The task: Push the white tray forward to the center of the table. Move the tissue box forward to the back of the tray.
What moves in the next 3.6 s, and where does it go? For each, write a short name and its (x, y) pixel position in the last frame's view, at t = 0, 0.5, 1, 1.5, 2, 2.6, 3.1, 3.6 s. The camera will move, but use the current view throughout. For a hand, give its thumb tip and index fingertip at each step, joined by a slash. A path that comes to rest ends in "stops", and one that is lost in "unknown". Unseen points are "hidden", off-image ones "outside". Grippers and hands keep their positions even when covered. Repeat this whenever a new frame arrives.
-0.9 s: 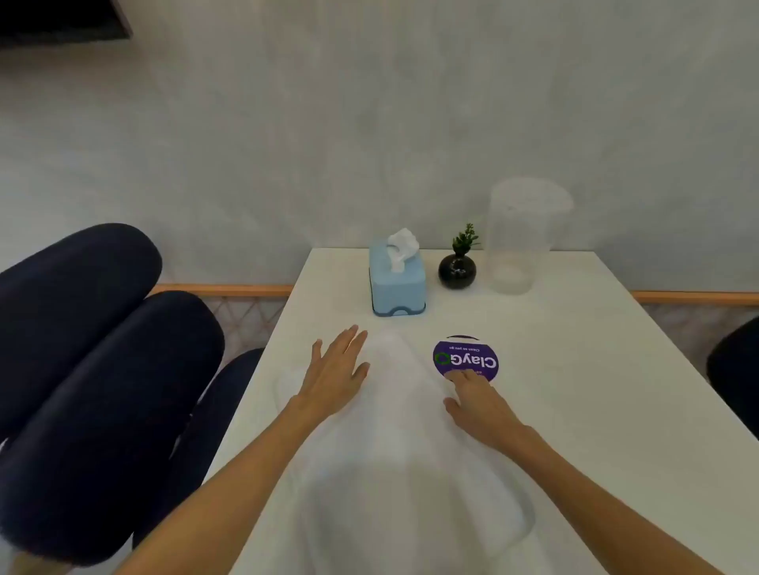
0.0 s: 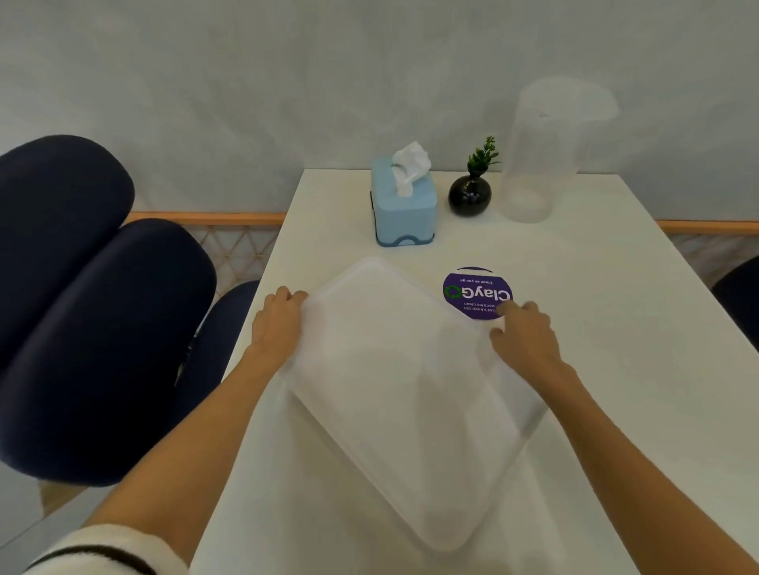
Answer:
white plastic tray: (409, 385) (397, 377) (381, 322) (382, 319) (378, 335) stops
light blue tissue box: (403, 203) (403, 203) (403, 203) (403, 203) (402, 198) (386, 201) (356, 193) (348, 176)
left hand: (289, 311)/(299, 293) (267, 321)/(272, 317) (252, 318)/(253, 322) (267, 308)/(256, 295) (371, 161)/(356, 154) (351, 164)/(347, 160) (322, 176)/(315, 182) (317, 157)/(310, 167)
right hand: (499, 329)/(503, 312) (528, 370)/(535, 360) (483, 271)/(480, 266) (477, 258)/(479, 250) (415, 205)/(433, 199) (422, 194)/(424, 186) (390, 180)/(394, 172) (378, 164)/(382, 157)

